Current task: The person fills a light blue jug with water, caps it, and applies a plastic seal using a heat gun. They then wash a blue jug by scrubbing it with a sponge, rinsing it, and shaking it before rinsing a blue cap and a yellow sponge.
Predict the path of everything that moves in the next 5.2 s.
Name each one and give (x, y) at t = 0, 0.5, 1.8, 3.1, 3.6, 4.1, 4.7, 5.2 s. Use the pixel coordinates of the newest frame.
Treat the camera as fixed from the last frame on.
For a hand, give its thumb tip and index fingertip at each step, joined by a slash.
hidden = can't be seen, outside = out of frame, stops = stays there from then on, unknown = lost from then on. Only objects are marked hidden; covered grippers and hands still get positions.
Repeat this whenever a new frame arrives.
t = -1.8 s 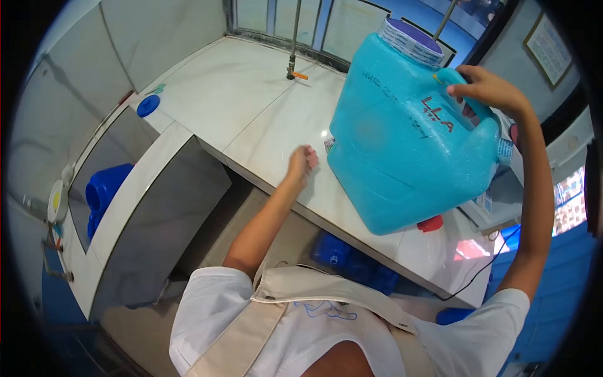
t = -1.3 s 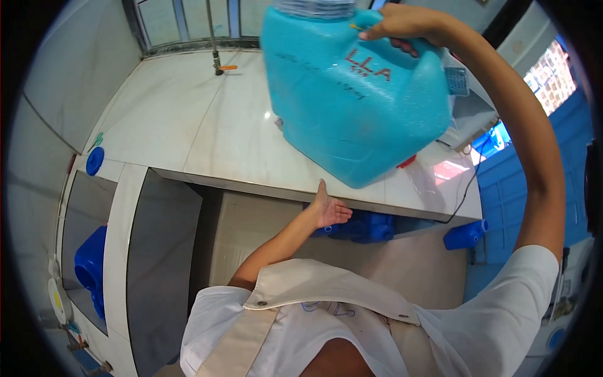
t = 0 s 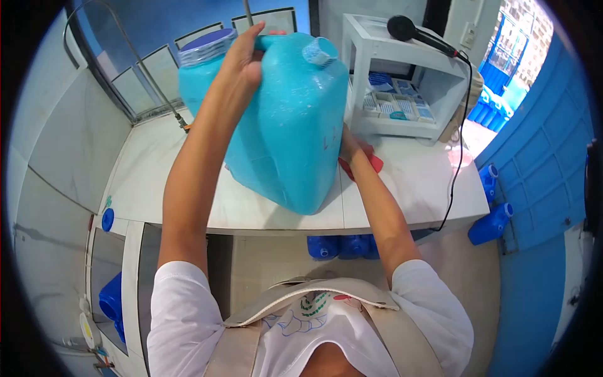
light blue jug with purple cap: (278, 121) (204, 158) (260, 335) (376, 289) (457, 249) (476, 236) (476, 236) hidden
left hand: (264, 23)/(278, 33) (161, 116)/(158, 118) outside/(210, 361) (380, 296)/(377, 296) (467, 250)/(462, 250) (467, 261)/(466, 256) (318, 287)/(318, 276) (130, 338)/(128, 332)
right hand: (329, 114)/(316, 114) (225, 246)/(240, 221) (332, 285)/(312, 285) (434, 353)/(431, 353) (459, 357)/(459, 356) (458, 342)/(456, 342) (378, 267)/(367, 263) (149, 268)/(151, 269)

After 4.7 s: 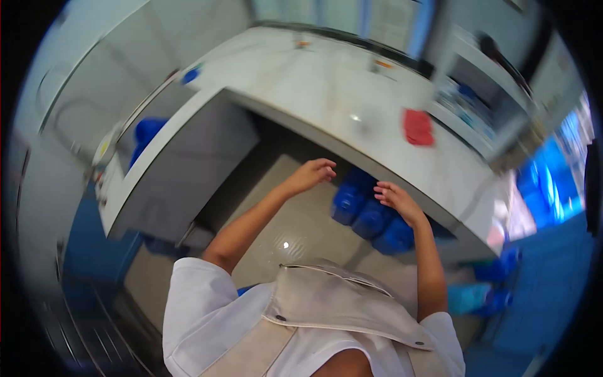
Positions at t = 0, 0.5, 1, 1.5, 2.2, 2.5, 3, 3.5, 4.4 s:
dark blue plastic jug: (148, 137) (148, 137) (149, 131) (150, 119) (141, 134) (139, 150) (140, 141) (141, 134) (140, 135)
yellow sponge: (104, 148) (104, 148) (104, 148) (104, 148) (104, 148) (102, 149) (130, 128) (136, 140) (153, 125)
left hand: (330, 169)/(335, 166) (148, 143)/(150, 139) (133, 154)/(127, 149) (141, 106)/(138, 109) (127, 135)/(129, 143) (127, 146)/(129, 152) (127, 143)/(129, 150) (127, 138)/(129, 147) (123, 142)/(129, 148)
right hand: (384, 190)/(378, 187) (213, 100)/(213, 104) (153, 86)/(152, 90) (135, 87)/(134, 90) (112, 122)/(115, 122) (103, 150)/(101, 146) (129, 131)/(131, 128) (137, 138)/(131, 140) (150, 126)/(153, 128)

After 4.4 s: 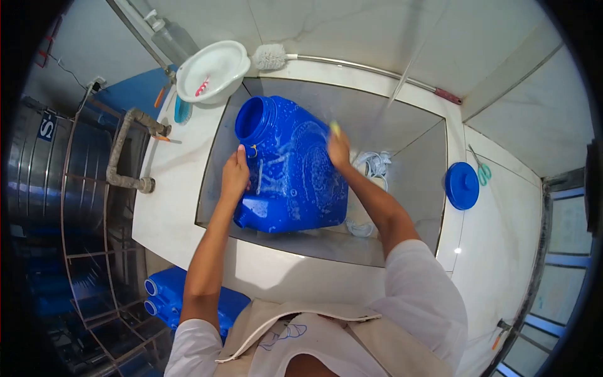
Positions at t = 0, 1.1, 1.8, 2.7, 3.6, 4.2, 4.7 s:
dark blue plastic jug: (290, 170) (302, 170) (300, 164) (350, 185) (320, 294) (273, 350) (289, 322)
yellow sponge: (335, 130) (342, 114) (368, 157) (411, 110) hidden hidden hidden
left hand: (241, 146)/(248, 160) (276, 142)/(270, 130) (274, 134)/(269, 124) (357, 147)/(326, 142) (333, 309)/(338, 292) (285, 351)/(286, 344) (302, 322)/(303, 312)
right hand: (328, 133)/(330, 135) (336, 121)/(340, 107) (362, 157)/(367, 157) (410, 123)/(404, 123) (356, 254)/(355, 241) (343, 198)/(343, 186) (376, 264)/(374, 253)

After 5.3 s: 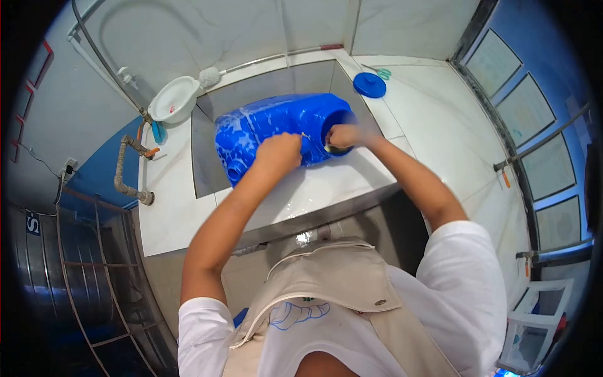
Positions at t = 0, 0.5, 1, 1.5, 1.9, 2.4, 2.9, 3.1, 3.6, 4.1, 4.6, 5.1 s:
dark blue plastic jug: (281, 134) (283, 126) (285, 131) (282, 124) (286, 108) (273, 114) (272, 110) (278, 105) (295, 100) (300, 98) (296, 97) (273, 108)
yellow sponge: (330, 146) (329, 146) (328, 145) (338, 88) (387, 101) stops
left hand: (294, 155)/(292, 149) (299, 184)/(294, 179) (296, 161)/(291, 151) (280, 133)/(275, 125) (280, 101)/(270, 95) (258, 97)/(249, 106) (260, 95)/(251, 101) (274, 93)/(262, 89) (311, 82)/(304, 72) (313, 78)/(310, 65) (296, 72)/(288, 67) (268, 100)/(256, 100)
right hand: (328, 144)/(327, 147) (300, 113)/(288, 112) (321, 144)/(316, 142) (357, 82)/(348, 79) (351, 72)/(352, 75) (278, 55)/(273, 62) (282, 49)/(277, 54) (279, 52)/(275, 58) (267, 52)/(265, 51) (278, 46)/(273, 50) (286, 48)/(281, 52) (280, 47)/(277, 51)

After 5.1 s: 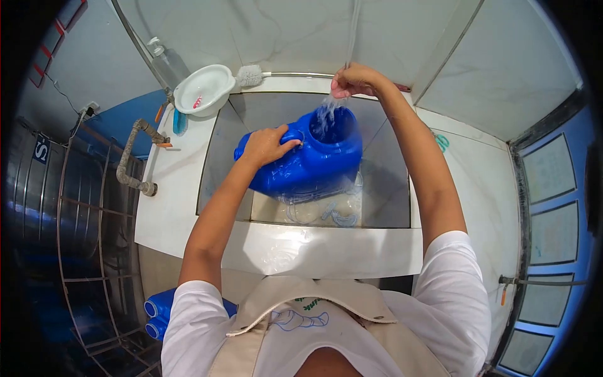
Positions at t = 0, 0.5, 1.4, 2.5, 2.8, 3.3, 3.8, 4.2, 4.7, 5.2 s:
dark blue plastic jug: (303, 157) (314, 155) (311, 155) (302, 155) (319, 148) (321, 153) (281, 139) (271, 128) (238, 109) (232, 92)
left hand: (300, 147)/(287, 138) (314, 124)/(298, 123) (300, 129)/(289, 131) (280, 138)/(269, 133) (318, 123)/(313, 110) (331, 114)/(322, 124) (224, 161)/(233, 165) (193, 177)/(217, 176) (145, 160)/(170, 157) (137, 149)/(162, 144)
right hand: (337, 83)/(332, 86) (331, 73)/(327, 77) (334, 83)/(331, 88) (332, 88)/(328, 92) (335, 80)/(330, 84) (333, 129)/(333, 106) (310, 87)/(307, 59) (314, 39)/(335, 37) (302, 30)/(323, 33) (300, 18)/(321, 24)

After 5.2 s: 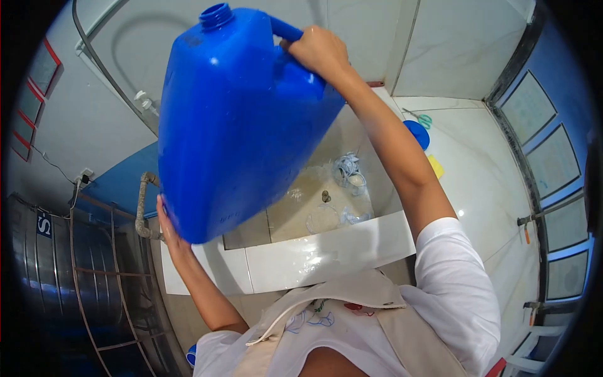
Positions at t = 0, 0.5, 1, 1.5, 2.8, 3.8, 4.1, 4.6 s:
dark blue plastic jug: (243, 123) (286, 144) (339, 117) (316, 168) (308, 170) (314, 167) (317, 168) (331, 151)
left hand: (159, 194)/(181, 186) (172, 130)/(194, 126) (390, 47)/(347, 21) (310, 132)/(288, 115) (295, 159)/(284, 158) (309, 158)/(296, 158) (316, 156)/(304, 157) (331, 121)/(327, 118)
right hand: (287, 47)/(303, 47) (341, 132)/(335, 130) (335, 144)/(331, 143) (332, 128)/(336, 113) (324, 91)/(320, 95) (325, 94)/(322, 98) (319, 92)/(316, 96) (321, 86)/(313, 88)

